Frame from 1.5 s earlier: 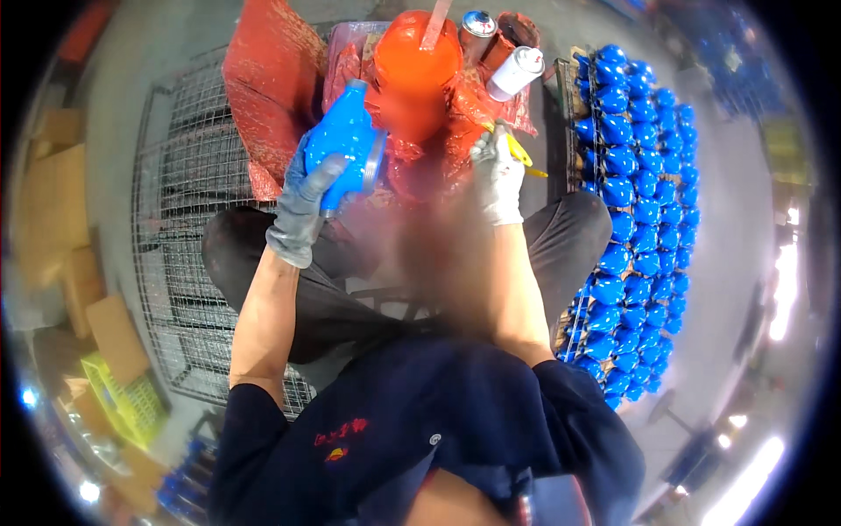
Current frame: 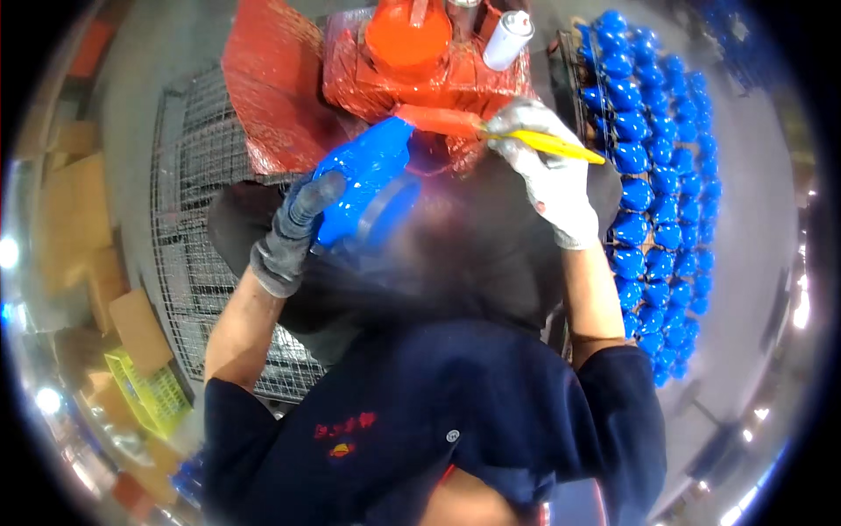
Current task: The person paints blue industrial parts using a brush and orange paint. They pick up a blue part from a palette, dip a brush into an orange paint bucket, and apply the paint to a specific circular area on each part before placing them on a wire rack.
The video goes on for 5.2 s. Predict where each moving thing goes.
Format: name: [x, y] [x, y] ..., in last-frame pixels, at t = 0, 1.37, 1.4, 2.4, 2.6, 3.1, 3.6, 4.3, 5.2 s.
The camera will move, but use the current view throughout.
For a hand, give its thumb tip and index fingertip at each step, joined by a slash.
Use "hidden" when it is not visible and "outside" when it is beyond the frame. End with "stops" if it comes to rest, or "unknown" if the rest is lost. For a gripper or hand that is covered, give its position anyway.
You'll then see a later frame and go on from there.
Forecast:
yellow-handled paint brush: [499, 134] [458, 72] [461, 73] [544, 66] [552, 126] [489, 167] [536, 114] [472, 68] [496, 82]
blue valve housing: [365, 184] [279, 44] [284, 47] [420, 153] [396, 134] [349, 105] [310, 91] [424, 182] [314, 83]
left hand: [340, 182]/[371, 153] [225, 57]/[277, 24] [241, 55]/[280, 28] [418, 176]/[417, 127] [410, 169]/[375, 91] [304, 96]/[357, 71] [250, 69]/[347, 60] [418, 224]/[429, 134] [306, 81]/[333, 52]
right hand: [495, 147]/[491, 130] [456, 74]/[447, 70] [458, 74]/[449, 68] [506, 74]/[513, 62] [488, 133]/[502, 108] [465, 186]/[470, 167] [519, 134]/[520, 104] [443, 42]/[455, 42] [483, 82]/[476, 70]

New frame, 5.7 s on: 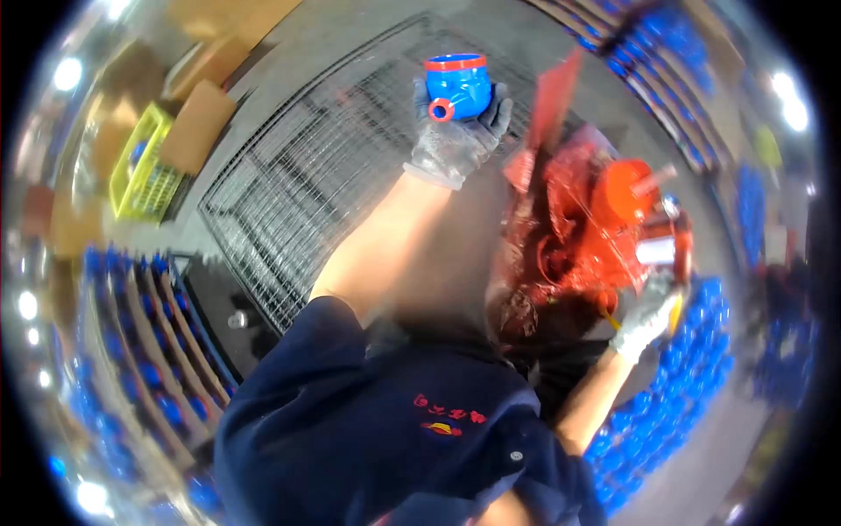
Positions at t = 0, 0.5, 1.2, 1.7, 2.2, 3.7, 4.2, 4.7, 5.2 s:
yellow-handled paint brush: [679, 283] [699, 265] [670, 195] [600, 200] [683, 341] [677, 328] [655, 313] [659, 332] [639, 293]
blue valve housing: [457, 87] [239, 197] [205, 185] hidden hidden [210, 200] stops
blue valve housing: hidden hidden hidden hidden [683, 367] [599, 304] [597, 333] [603, 304] [627, 281]
left hand: [421, 84]/[477, 81] [253, 193]/[252, 198] [213, 200]/[198, 190] [312, 221]/[288, 204] [387, 123]/[370, 91] [561, 329]/[590, 266] [554, 322]/[597, 300] [568, 324]/[580, 269] [591, 274]/[608, 301]
right hand: [673, 293]/[676, 286] [673, 253]/[678, 248] [647, 178]/[656, 173] [581, 212]/[575, 188] [670, 348]/[671, 340] [676, 325]/[683, 312] [666, 306]/[660, 297] [647, 328]/[655, 318] [627, 299]/[641, 295]

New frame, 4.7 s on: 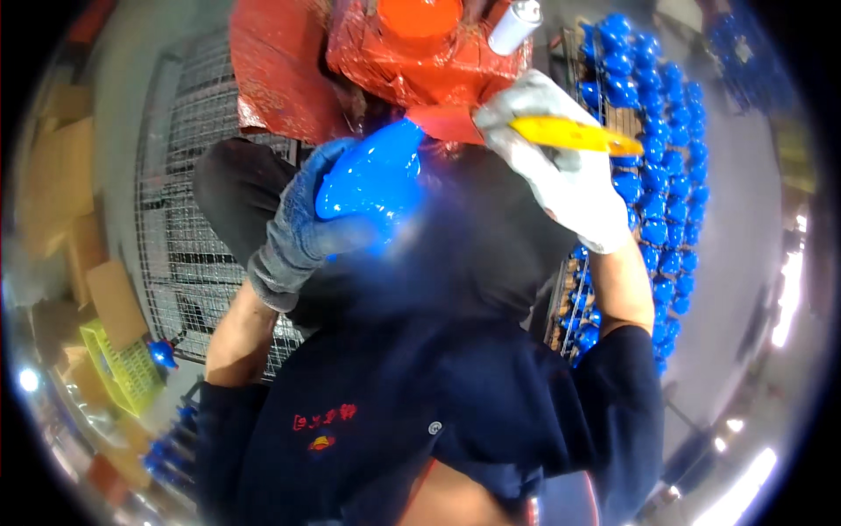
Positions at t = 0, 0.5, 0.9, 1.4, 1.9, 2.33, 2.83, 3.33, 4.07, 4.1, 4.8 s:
yellow-handled paint brush: [519, 129] [471, 96] [546, 51] [463, 60] [509, 104] [521, 69] [465, 45] [495, 19] [562, 24] [572, 23] [508, 124]
blue valve housing: [373, 181] [336, 154] [374, 131] [404, 174] [361, 155] [304, 96] [266, 8] [332, 22] [430, 111] [429, 110] [368, 63]
left hand: [375, 230]/[365, 144] [352, 152]/[386, 166] [370, 174]/[366, 109] [415, 212]/[394, 130] [292, 135]/[370, 123] [302, 150]/[373, 93] [204, 22]/outside [366, 45]/[307, 6] [409, 137]/[425, 93] [410, 135]/[421, 84] [317, 38]/[380, 32]
right hand: [495, 138]/[488, 119] [462, 116]/[475, 96] [531, 52]/[529, 29] [449, 56]/[480, 70] [490, 113]/[491, 96] [507, 79]/[508, 68] [464, 43]/[454, 39] [487, 23]/[482, 5] [534, 11]/[529, 22] [534, 20]/[532, 24] [479, 146]/[496, 118]

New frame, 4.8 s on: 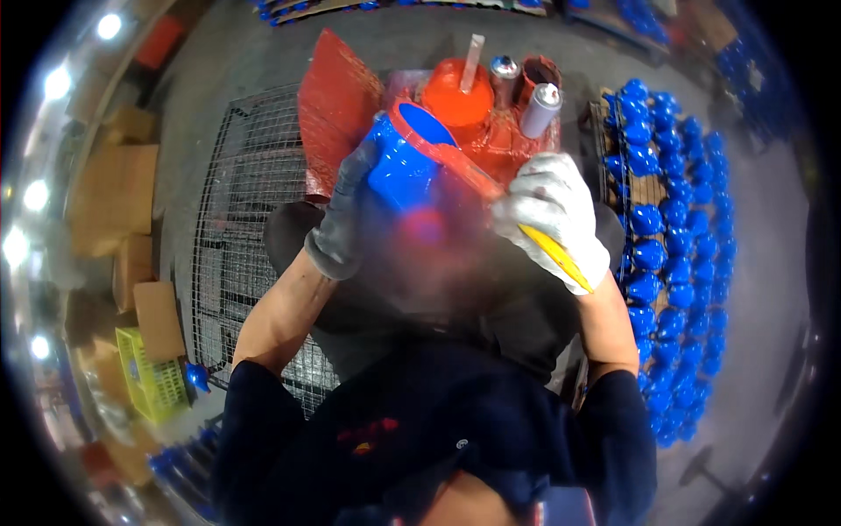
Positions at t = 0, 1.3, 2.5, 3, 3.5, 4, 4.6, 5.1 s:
yellow-handled paint brush: [510, 210] [511, 139] [566, 120] [563, 145] [469, 81] [425, 150] [646, 187] [662, 203]
blue valve housing: [410, 160] [458, 232] [268, 141] [225, 306] [204, 375] [195, 371] stops
blue valve housing: [644, 220] [644, 220] [644, 220] [644, 220] [644, 220] [644, 220] [644, 220] [652, 236]
left hand: [372, 143]/[420, 132] [454, 257]/[453, 190] [250, 147]/[298, 109] [215, 301]/[225, 296] [206, 349]/[194, 355] [196, 335]/[188, 330] [249, 277]/[227, 270] [306, 154]/[274, 124]
right hand: [491, 228]/[498, 207] [501, 150]/[510, 150] [582, 138]/[576, 123] [531, 134]/[533, 117] [438, 87]/[453, 87] [405, 132]/[406, 127] [632, 204]/[626, 192] [646, 209]/[648, 207]

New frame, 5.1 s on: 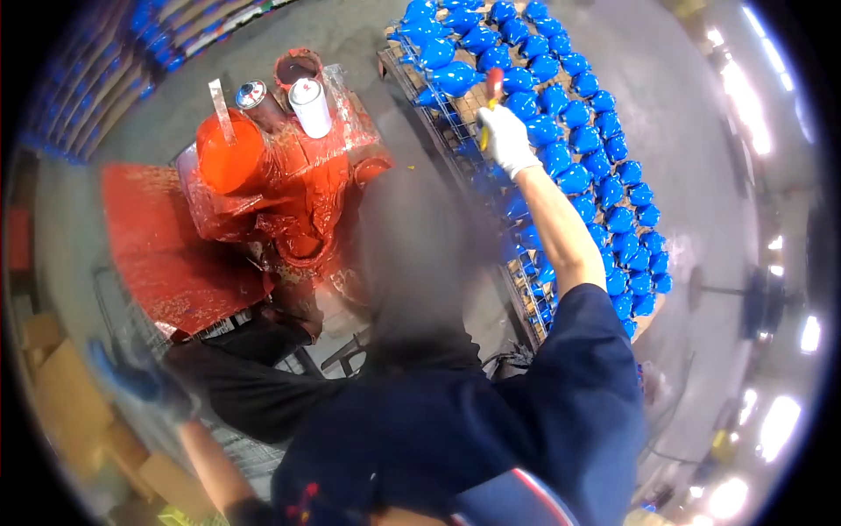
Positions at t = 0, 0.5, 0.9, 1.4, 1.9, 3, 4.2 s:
yellow-handled paint brush: [490, 108] [337, 119] [301, 219] [235, 323] [253, 347] [253, 203] [282, 258]
blue valve housing: [497, 147] [273, 366] [231, 403] [266, 412] [251, 412] [210, 375] [209, 376]
left hand: [131, 345]/[97, 345] [208, 284]/[298, 215] [250, 413]/[240, 334] [286, 387]/[243, 375] [298, 415]/[234, 364] [218, 384]/[213, 319] [213, 353]/[247, 322]
right hand: [476, 125]/[477, 122] [329, 231]/[362, 174] [311, 219]/[286, 187] [218, 338]/[234, 307] [248, 373]/[241, 352] [238, 215]/[230, 190] [282, 273]/[272, 262]

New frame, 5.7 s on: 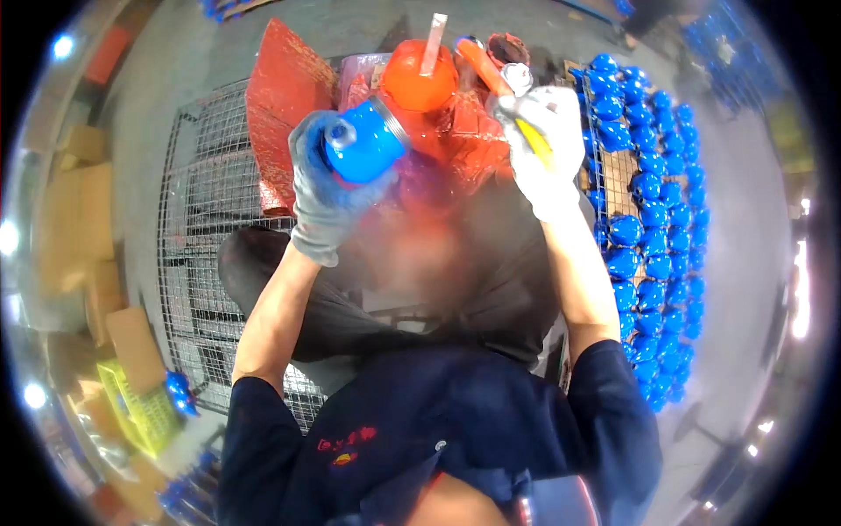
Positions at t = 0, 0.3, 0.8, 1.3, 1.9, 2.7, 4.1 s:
yellow-handled paint brush: [513, 108] [513, 104] [540, 154] [501, 252] [512, 199] [490, 159] [544, 114]
blue valve housing: [364, 141] [425, 213] [427, 219] [380, 181] [326, 190] [431, 250] [180, 214]
left hand: [392, 171]/[336, 120] [421, 234]/[419, 195] [426, 241]/[415, 197] [398, 216]/[361, 151] [309, 172]/[382, 184] [431, 279]/[428, 209] [159, 237]/[185, 194]
right hand: [497, 115]/[502, 102] [497, 95]/[501, 91] [499, 175]/[506, 155] [464, 246]/[479, 236] [507, 228]/[510, 205] [474, 170]/[479, 166] [535, 115]/[539, 116]

